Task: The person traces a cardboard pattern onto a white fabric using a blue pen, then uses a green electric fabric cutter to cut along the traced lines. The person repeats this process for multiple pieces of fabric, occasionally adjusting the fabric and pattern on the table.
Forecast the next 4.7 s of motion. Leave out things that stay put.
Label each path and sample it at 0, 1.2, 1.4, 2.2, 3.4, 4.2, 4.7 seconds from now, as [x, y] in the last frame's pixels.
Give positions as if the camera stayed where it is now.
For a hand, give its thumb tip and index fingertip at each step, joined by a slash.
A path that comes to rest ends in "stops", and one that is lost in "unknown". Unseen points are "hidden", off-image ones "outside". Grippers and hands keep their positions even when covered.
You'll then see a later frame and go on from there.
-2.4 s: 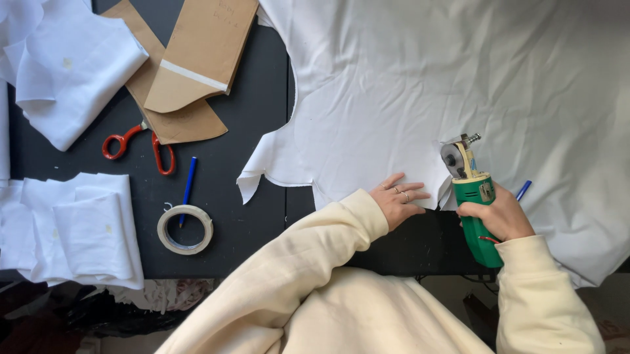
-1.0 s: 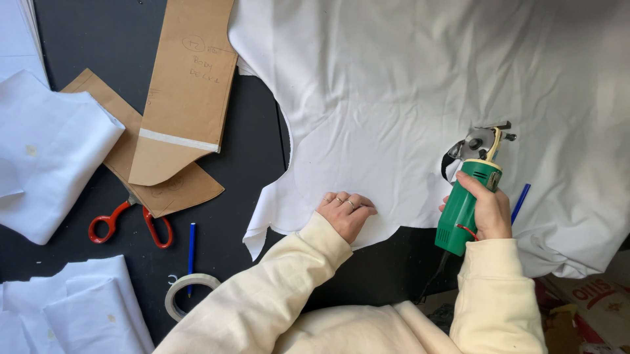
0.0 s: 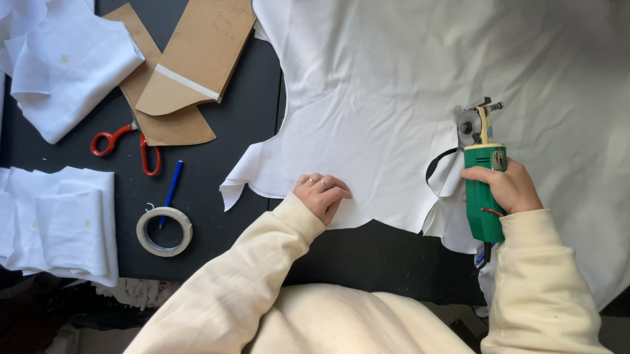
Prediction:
green electric fabric cutter: [483, 177] [495, 110] [483, 111] [474, 95] [380, 69] [477, 245] [482, 248]
left hand: [335, 198]/[345, 198] [337, 200]/[349, 195] [337, 200]/[347, 194] [335, 199]/[345, 194] [332, 199]/[340, 195] [384, 243]/[395, 234] [392, 248]/[404, 229]
right hand: [467, 173]/[471, 170] [510, 135]/[494, 106] [490, 135]/[481, 109] [484, 118]/[472, 92] [389, 95]/[381, 72] [479, 264]/[473, 230] [483, 267]/[474, 235]

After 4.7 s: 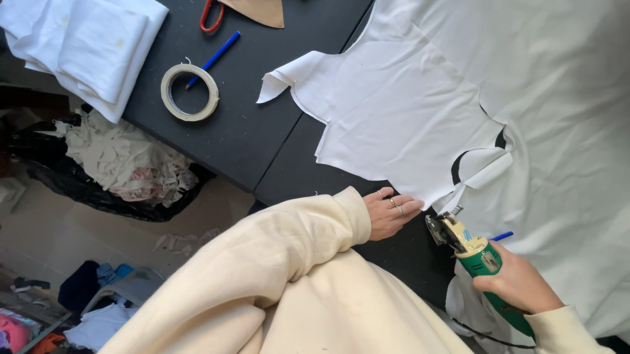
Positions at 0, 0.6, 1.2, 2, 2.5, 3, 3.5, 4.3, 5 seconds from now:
green electric fabric cutter: [480, 261] [475, 246] [473, 227] [460, 193] [454, 196] [446, 206] [433, 189] [381, 145] [354, 200]
white fabric scrap strip: hidden hidden hidden [409, 184] [409, 193] [398, 198] [398, 198] [344, 149] [323, 167]
left hand: [396, 222]/[419, 208] [393, 223]/[420, 208] [394, 222]/[419, 208] [396, 216]/[417, 206] [391, 219]/[409, 212] [363, 196]/[376, 187] [366, 196]/[379, 186] [360, 190]/[377, 180] [300, 169]/[311, 163]
right hand: [475, 276]/[476, 247] [470, 265]/[477, 235] [465, 246]/[470, 210] [459, 215]/[457, 180] [452, 220]/[454, 186] [439, 226]/[444, 193] [427, 211]/[430, 177] [381, 172]/[387, 137] [333, 207]/[354, 195]

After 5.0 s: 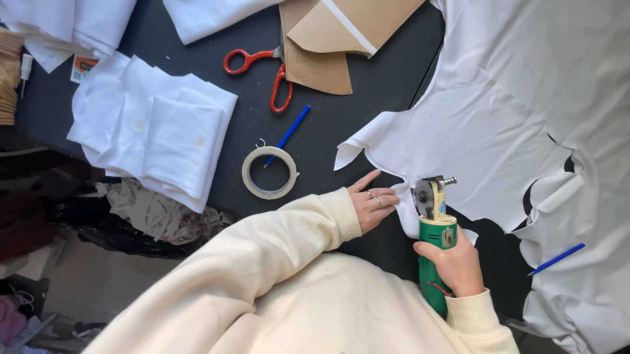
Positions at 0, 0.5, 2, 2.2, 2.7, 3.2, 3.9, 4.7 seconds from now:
green electric fabric cutter: [436, 236] [435, 212] [401, 91] [411, 78] [418, 59] [444, 30] [463, 81] [432, 78]
white fabric scrap strip: [408, 211] [403, 211] [362, 108] [360, 107] [362, 93] [361, 89] [358, 94] [345, 118]
left hand: [381, 213]/[392, 207] [375, 217]/[387, 211] [344, 130]/[316, 129] [340, 120]/[312, 120] [333, 103]/[306, 100] [331, 100]/[303, 98] [335, 110]/[307, 108] [345, 170]/[320, 172]
right hand: [419, 245]/[432, 229] [422, 233]/[435, 213] [403, 140]/[404, 154] [413, 134]/[410, 150] [430, 121]/[406, 140] [467, 102]/[428, 126] [443, 151]/[445, 153] [419, 133]/[434, 119]

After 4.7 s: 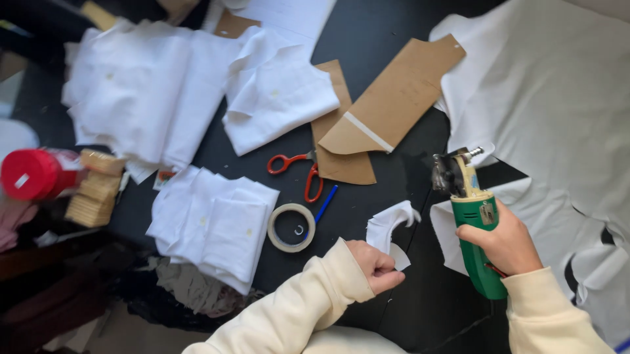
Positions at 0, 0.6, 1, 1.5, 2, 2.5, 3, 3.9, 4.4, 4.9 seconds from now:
green electric fabric cutter: [474, 218] outside [524, 315] [514, 315] [504, 325] stops
folded stack of white fabric pieces: [276, 93] [276, 93] [276, 93] [245, 76] [310, 145] [362, 202] [357, 216] [368, 195] [344, 161] [173, 40]
white cut fabric piece: [512, 221] [512, 221] [512, 221] [512, 221] [495, 219] [580, 270] [596, 281] hidden hidden hidden
left hand: [399, 277]/[374, 280] [281, 288]/[276, 277] [305, 162]/[294, 129] [269, 113]/[261, 77] [312, 183]/[334, 165] [349, 199]/[346, 166] [378, 275]/[389, 272] [350, 209]/[349, 189] [330, 191]/[338, 182] [256, 110]/[263, 85]
right hand: [462, 227]/[471, 209] [573, 346]/[600, 327] [494, 296]/[530, 290] [480, 312]/[521, 295] [527, 228]/[548, 233] outside/[610, 236] outside/[622, 248] [508, 290]/[502, 268] [473, 306]/[500, 284] [552, 279]/[559, 279]

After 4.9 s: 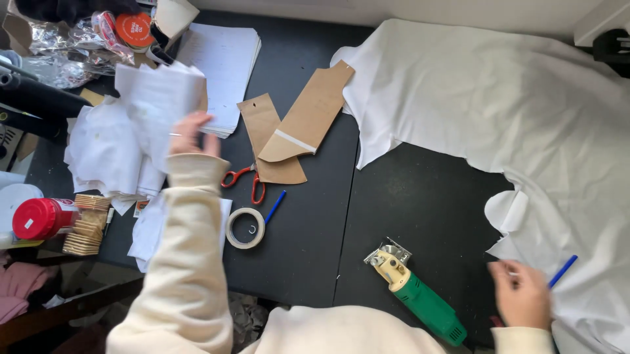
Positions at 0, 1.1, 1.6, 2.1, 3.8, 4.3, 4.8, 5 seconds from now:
large white fabric sheet: [507, 118] [516, 131] [600, 77] [511, 192] [479, 206] [464, 179] [478, 185] [473, 184]
folded stack of white fabric pieces: [162, 103] [199, 126] stops
blue pen: [563, 270] [608, 203] outside outside [588, 163] [490, 207] stops
left hand: [208, 135]/[208, 116] [395, 155]/[407, 141] outside [366, 183]/[368, 179] [386, 150]/[375, 137] [381, 142]/[368, 139] [369, 131]/[369, 136] [362, 132]/[379, 133]
right hand: [495, 265]/[504, 266] [597, 217]/[602, 206] unknown

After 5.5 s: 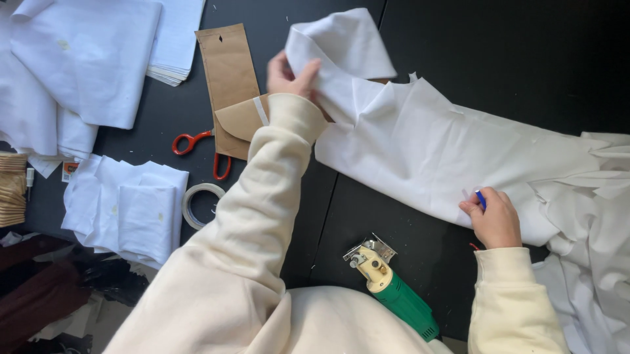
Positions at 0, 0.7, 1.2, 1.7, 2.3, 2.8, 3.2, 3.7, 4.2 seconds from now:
large white fabric sheet: [468, 162] [458, 168] [447, 174] [450, 176] [426, 169] stops
blue pen: [480, 200] [508, 239] [528, 243] [495, 204] [486, 153] [509, 242] [516, 243] [487, 226] [473, 225]
small cardboard pattern: [228, 77] [228, 77] [228, 77] [228, 77] [228, 77] [229, 90] [294, 94] [404, 203] [399, 202]
left hand: [318, 64]/[301, 51] [329, 163]/[317, 156] [316, 168]/[304, 165] [336, 134]/[322, 114] [397, 178]/[407, 141] [220, 105]/[196, 97] [262, 118]/[265, 113] [361, 200]/[362, 168] [334, 223]/[337, 189]
right hand: [462, 206]/[476, 204] [493, 238]/[503, 236] [513, 243]/[520, 243] [479, 204]/[482, 193] [466, 135]/[467, 138] [520, 208]/[495, 205] [496, 211]/[491, 202] [471, 213]/[476, 204] [446, 225]/[469, 204]

